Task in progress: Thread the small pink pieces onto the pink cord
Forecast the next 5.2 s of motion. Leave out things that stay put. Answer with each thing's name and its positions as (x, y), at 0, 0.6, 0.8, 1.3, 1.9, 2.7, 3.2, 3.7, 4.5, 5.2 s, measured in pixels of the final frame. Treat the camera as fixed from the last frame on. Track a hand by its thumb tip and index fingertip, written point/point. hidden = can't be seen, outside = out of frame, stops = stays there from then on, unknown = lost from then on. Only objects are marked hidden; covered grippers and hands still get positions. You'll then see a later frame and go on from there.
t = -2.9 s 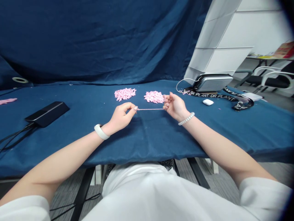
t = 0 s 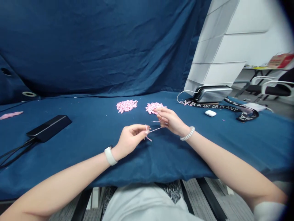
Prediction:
pink cord: (154, 130) (143, 127) (139, 122) (142, 123) (147, 132) (148, 132) stops
left hand: (149, 132)/(150, 129) (127, 113)/(128, 111) (119, 108)/(121, 107) (127, 113)/(127, 110) (138, 117)/(140, 121) (143, 123)/(143, 122) (146, 121)/(147, 120) (147, 123)/(149, 122) (147, 126)/(149, 124) (145, 122)/(146, 124)
right hand: (156, 113)/(153, 111) (159, 126)/(151, 118) (158, 122)/(153, 113) (160, 114)/(160, 110) (156, 115)/(157, 112) (153, 118)/(154, 113) (146, 118)/(146, 117) (146, 121)/(147, 116) (146, 126)/(146, 117) (146, 125)/(144, 119)

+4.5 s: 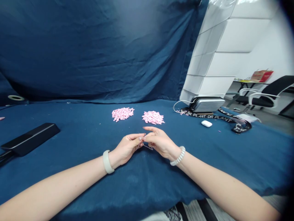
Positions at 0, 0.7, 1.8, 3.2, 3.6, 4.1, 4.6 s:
left hand: (144, 138)/(146, 136) (141, 135)/(143, 137) (145, 142)/(144, 136) (147, 143)/(150, 145) (146, 141)/(145, 137) (143, 139)/(142, 142) (147, 142)/(145, 147)
right hand: (143, 139)/(143, 128) (143, 138)/(141, 130) (147, 131)/(146, 134) (144, 131)/(147, 136) (145, 133)/(147, 137) (146, 133)/(146, 137) (143, 139)/(144, 141)

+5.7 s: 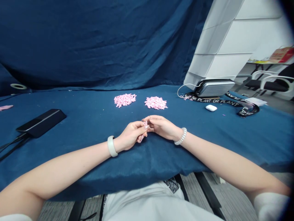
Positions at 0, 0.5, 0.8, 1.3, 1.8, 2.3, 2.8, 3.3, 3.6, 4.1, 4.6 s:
pink cord: (146, 126) (146, 126) (147, 126) (147, 126) (147, 125) (150, 120) (151, 132) (148, 128) (148, 128) (148, 126) (147, 122)
left hand: (150, 127)/(146, 131) (150, 128)/(147, 132) (151, 127)/(147, 133) (151, 126)/(146, 132) (150, 127)/(150, 130) (151, 126)/(149, 128) (151, 138)/(152, 139) (152, 144)/(152, 143) (151, 141)/(152, 142) (151, 136)/(152, 136) (147, 123)/(146, 125)
right hand: (148, 120)/(143, 122) (146, 125)/(139, 123) (146, 124)/(139, 124) (146, 124)/(146, 127) (148, 118)/(148, 124) (154, 111)/(153, 116) (146, 120)/(149, 126) (144, 124)/(147, 130) (145, 124)/(147, 129) (146, 120)/(148, 126) (147, 118)/(148, 122)

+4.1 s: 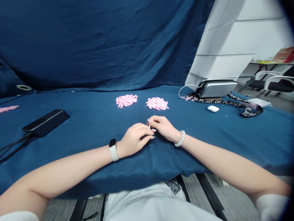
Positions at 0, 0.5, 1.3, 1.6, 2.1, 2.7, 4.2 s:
left hand: (152, 136)/(153, 136) (149, 123)/(148, 125) (153, 131)/(149, 131) (151, 128)/(148, 128) (149, 125)/(147, 126) (148, 123)/(145, 124) (150, 126)/(145, 127)
right hand: (147, 120)/(149, 126) (149, 118)/(150, 122) (147, 121)/(146, 124) (148, 116)/(150, 129) (147, 122)/(150, 128) (149, 121)/(150, 125) (150, 127)/(147, 129)

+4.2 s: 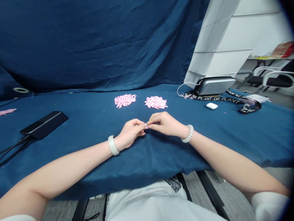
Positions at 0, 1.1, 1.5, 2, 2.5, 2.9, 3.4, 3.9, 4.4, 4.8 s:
pink cord: (146, 126) hidden hidden hidden (150, 125) (151, 120) (149, 119) stops
left hand: (149, 125)/(144, 127) (142, 115)/(144, 119) (144, 115)/(145, 121) (146, 118)/(146, 123) (144, 117)/(145, 119) (145, 119)/(145, 116) (147, 119)/(148, 119) (149, 123)/(150, 121) (149, 122)/(149, 122) (147, 119)/(147, 121)
right hand: (149, 126)/(146, 128) (149, 128)/(146, 127) (148, 130)/(149, 134) (150, 133)/(153, 135) (151, 126)/(154, 131) (152, 121)/(153, 125) (150, 119)/(148, 120) (149, 121)/(146, 121) stops

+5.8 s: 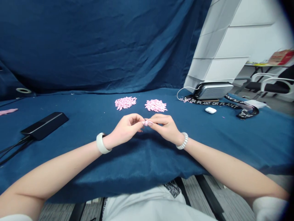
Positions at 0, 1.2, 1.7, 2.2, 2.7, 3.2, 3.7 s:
left hand: (148, 122)/(145, 126) (146, 125)/(145, 127) (147, 125)/(145, 128) (146, 123)/(147, 125) (149, 128)/(145, 129) (146, 129)/(146, 130) (146, 126)/(144, 127)
right hand: (148, 124)/(145, 124) (145, 126)/(147, 131) (145, 124)/(147, 129) (148, 123)/(150, 128) (147, 124)/(149, 130) stops

